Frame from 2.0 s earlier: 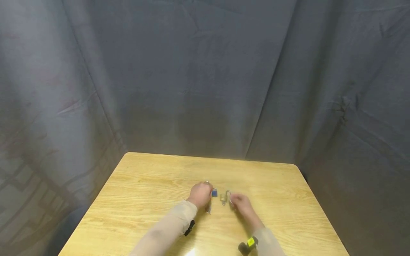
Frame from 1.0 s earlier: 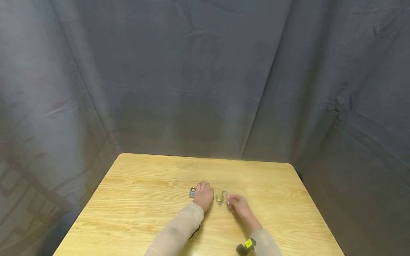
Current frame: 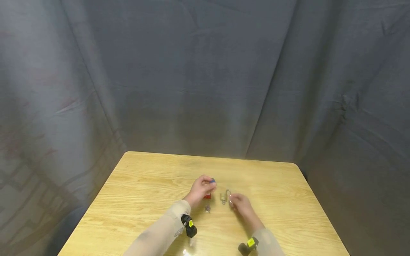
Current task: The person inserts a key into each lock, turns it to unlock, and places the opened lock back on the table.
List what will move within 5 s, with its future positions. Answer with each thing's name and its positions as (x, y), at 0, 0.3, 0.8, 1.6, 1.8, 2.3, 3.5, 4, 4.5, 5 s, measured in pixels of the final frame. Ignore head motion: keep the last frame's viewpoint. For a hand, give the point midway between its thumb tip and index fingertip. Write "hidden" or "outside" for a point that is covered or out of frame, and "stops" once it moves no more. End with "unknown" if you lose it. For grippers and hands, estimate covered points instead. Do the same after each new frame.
small blue padlock: (212, 181) (209, 190) (207, 191) (209, 191) stops
small silver key: (230, 201) (229, 200) (229, 200) (228, 200) (229, 200) (229, 198) (229, 200) (228, 200) (222, 198) (213, 199)
left hand: (217, 184) (212, 186) (209, 189) (212, 190) stops
right hand: (232, 199) (232, 200) (232, 200) (231, 199) (231, 199) (232, 198) (231, 199) (231, 200) (226, 200) (217, 202)

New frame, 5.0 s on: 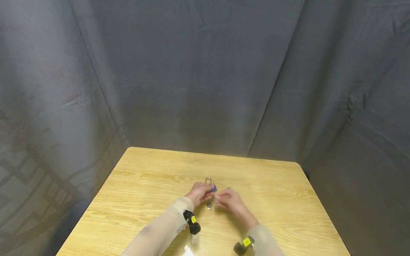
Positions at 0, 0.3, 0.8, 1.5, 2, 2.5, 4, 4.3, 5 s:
right hand: (218, 199) (218, 198) (217, 197) (216, 195) (217, 197) (216, 198) (212, 190) stops

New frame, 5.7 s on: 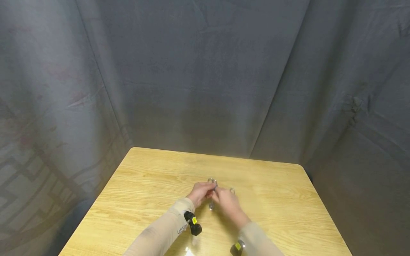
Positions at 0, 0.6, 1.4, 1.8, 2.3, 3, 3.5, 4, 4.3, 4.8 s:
left hand: (219, 187) (219, 188) (218, 189) (220, 192) (220, 194) stops
right hand: (213, 192) (213, 193) (227, 186) (222, 182) (218, 185) (218, 184) (219, 186) stops

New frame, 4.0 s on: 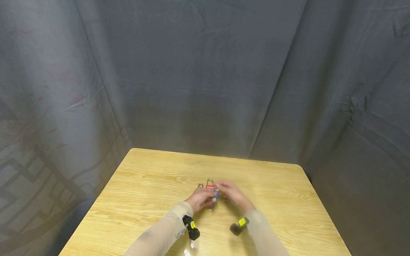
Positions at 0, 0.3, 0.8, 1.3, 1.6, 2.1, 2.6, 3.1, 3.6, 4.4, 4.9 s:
right hand: (217, 186) (215, 186) (215, 188) (219, 186) (229, 187) (242, 193) (243, 195) stops

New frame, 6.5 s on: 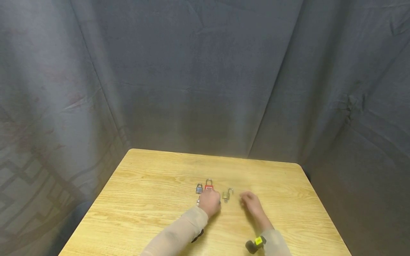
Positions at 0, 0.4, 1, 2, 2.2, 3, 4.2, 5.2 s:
small blue padlock: hidden hidden hidden (219, 201) (219, 201) (220, 190) stops
left hand: (218, 206) (221, 203) (219, 205) (221, 213) (220, 214) (227, 205) (189, 190) (188, 194)
right hand: (244, 197) (243, 196) (243, 196) (243, 196) (243, 196) (242, 196) (241, 195) (234, 197)

